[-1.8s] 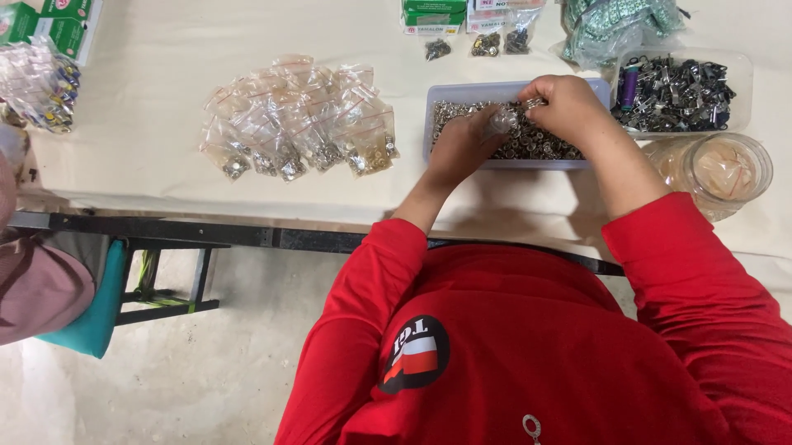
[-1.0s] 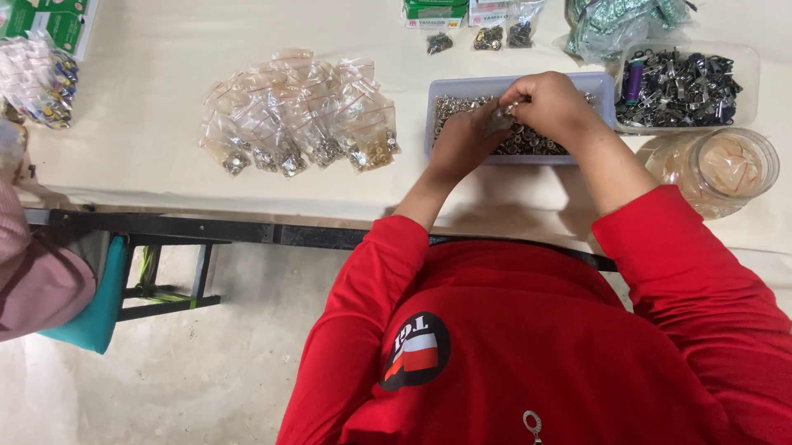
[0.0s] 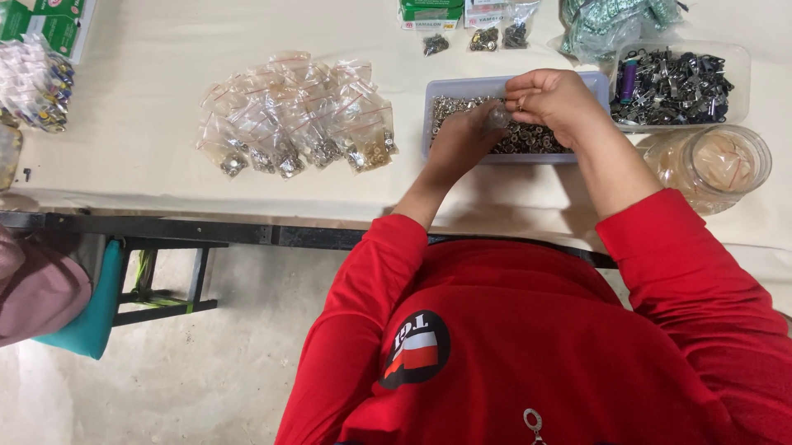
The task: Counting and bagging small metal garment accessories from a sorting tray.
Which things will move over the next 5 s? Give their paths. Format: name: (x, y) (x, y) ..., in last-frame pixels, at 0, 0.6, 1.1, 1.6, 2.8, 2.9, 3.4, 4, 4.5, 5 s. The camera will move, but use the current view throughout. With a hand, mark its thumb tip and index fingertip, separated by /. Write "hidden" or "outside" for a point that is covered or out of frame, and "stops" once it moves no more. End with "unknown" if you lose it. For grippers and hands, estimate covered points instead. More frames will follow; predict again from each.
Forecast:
right hand: (518, 100)/(507, 89) (509, 100)/(494, 89) (529, 103)/(512, 100) (533, 125)/(525, 117) (535, 146)/(530, 133) (535, 139)/(526, 133) (516, 112)/(504, 107) (511, 112)/(503, 106) (515, 109)/(507, 98) (527, 146)/(517, 131)

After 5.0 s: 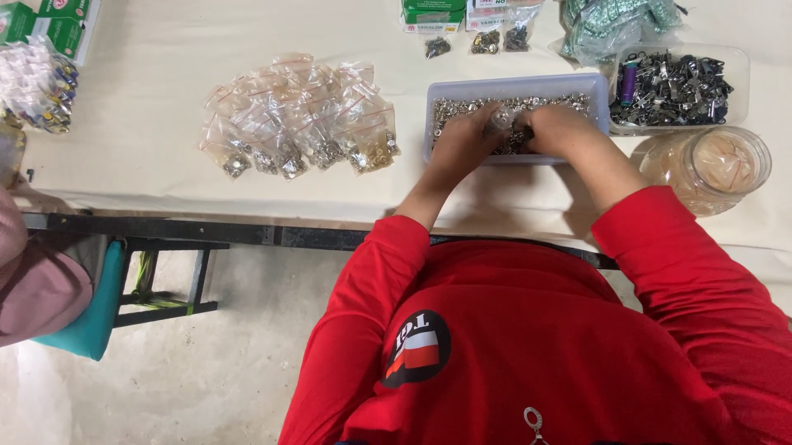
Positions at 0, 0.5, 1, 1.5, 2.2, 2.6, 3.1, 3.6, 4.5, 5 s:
small clear zip bag: (500, 120) (488, 119) (510, 122) (509, 118) (508, 117) (510, 114) (507, 116) (505, 112) (387, 158) (323, 150)
left hand: (504, 137)/(499, 105) (493, 133)/(490, 101) (512, 139)/(508, 103) (513, 135)/(512, 103) (513, 134)/(519, 103) (513, 135)/(517, 99) (512, 133)/(515, 103) (512, 119)/(523, 94) (395, 169)/(400, 160) (329, 169)/(317, 150)
right hand: (530, 147)/(520, 132) (517, 110)/(515, 100) (546, 132)/(544, 122) (531, 111)/(526, 99) (522, 105)/(514, 98) (526, 102)/(521, 90) (522, 106)/(511, 97) (522, 118)/(515, 116) (541, 173)/(532, 152) (659, 155)/(659, 136)

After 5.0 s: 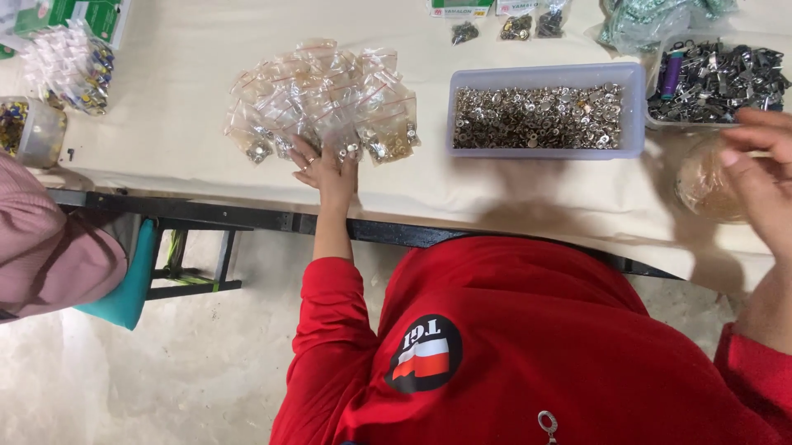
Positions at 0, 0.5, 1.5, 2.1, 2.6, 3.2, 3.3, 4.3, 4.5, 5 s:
small clear zip bag: hidden hidden (782, 128) (552, 143) (557, 157) (556, 149) (544, 158) (506, 200) (503, 198) (487, 99)
left hand: (348, 157)/(337, 138) (346, 151)/(302, 126) (430, 140)/(389, 95) (535, 166)/(541, 151) (518, 168)/(526, 174) (521, 203)/(516, 133) (536, 221)/(523, 128) (519, 217)/(524, 180) (519, 212)/(523, 179) (504, 110)/(494, 72)
right hand: (705, 155)/(706, 134) (755, 186)/(758, 153) outside (595, 152)/(593, 144) (607, 141)/(601, 147) (591, 143)/(593, 143) (570, 151)/(573, 155) (519, 213)/(511, 199) (519, 208)/(505, 188) (539, 150)/(514, 111)

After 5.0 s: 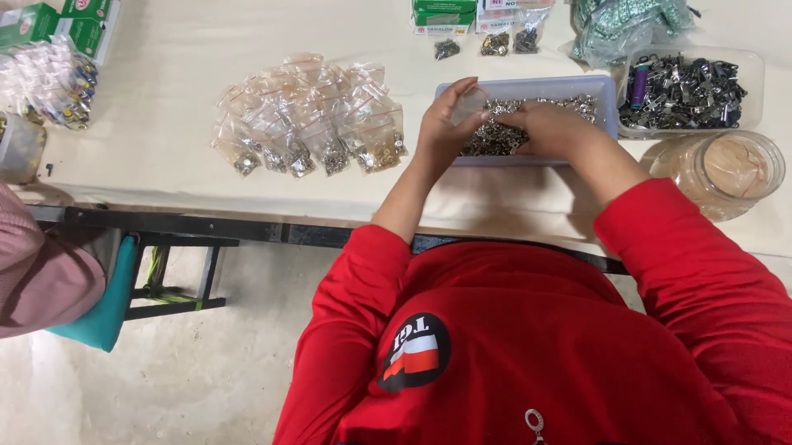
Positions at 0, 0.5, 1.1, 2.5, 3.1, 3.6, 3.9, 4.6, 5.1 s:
small clear zip bag: (469, 105) (490, 114) stops
left hand: (486, 115)/(475, 80) (503, 122)/(495, 89) (503, 125)/(493, 92) (503, 130)/(500, 96) (510, 127)/(505, 97) stops
right hand: (520, 154)/(495, 118) (530, 141)/(521, 133) (552, 131)/(543, 123) (523, 105)/(520, 94) (509, 106)/(504, 95) (510, 108)/(504, 101) (511, 100)/(508, 91) (520, 93)/(514, 82) (514, 103)/(504, 97)

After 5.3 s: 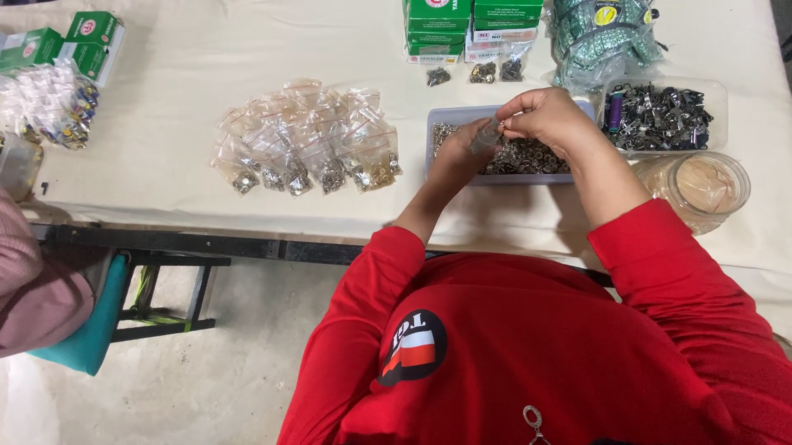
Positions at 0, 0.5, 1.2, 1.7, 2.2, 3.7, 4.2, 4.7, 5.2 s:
pinch of silver metal fasteners: hidden hidden hidden hidden hidden hidden (528, 126) (506, 120) (504, 120)
right hand: (506, 123)/(499, 114) (504, 124)/(502, 113) (506, 125)/(493, 120) (505, 120)/(499, 110) (507, 119)/(496, 110) (527, 162)/(526, 152) (526, 135)/(520, 126) (502, 120)/(497, 115) (503, 127)/(490, 121)

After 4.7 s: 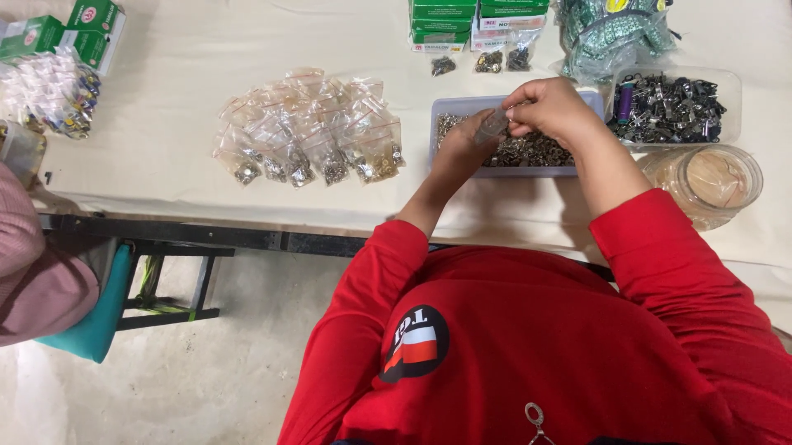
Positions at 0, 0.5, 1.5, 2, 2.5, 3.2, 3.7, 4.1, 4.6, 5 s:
right hand: (507, 114)/(502, 109) (508, 120)/(494, 114) (507, 120)/(495, 113) (506, 117)/(497, 112) (509, 113)/(502, 100) (505, 112)/(491, 108) (513, 112)/(488, 108) (508, 111)/(487, 104) (516, 161)/(511, 146) (528, 125)/(523, 117)

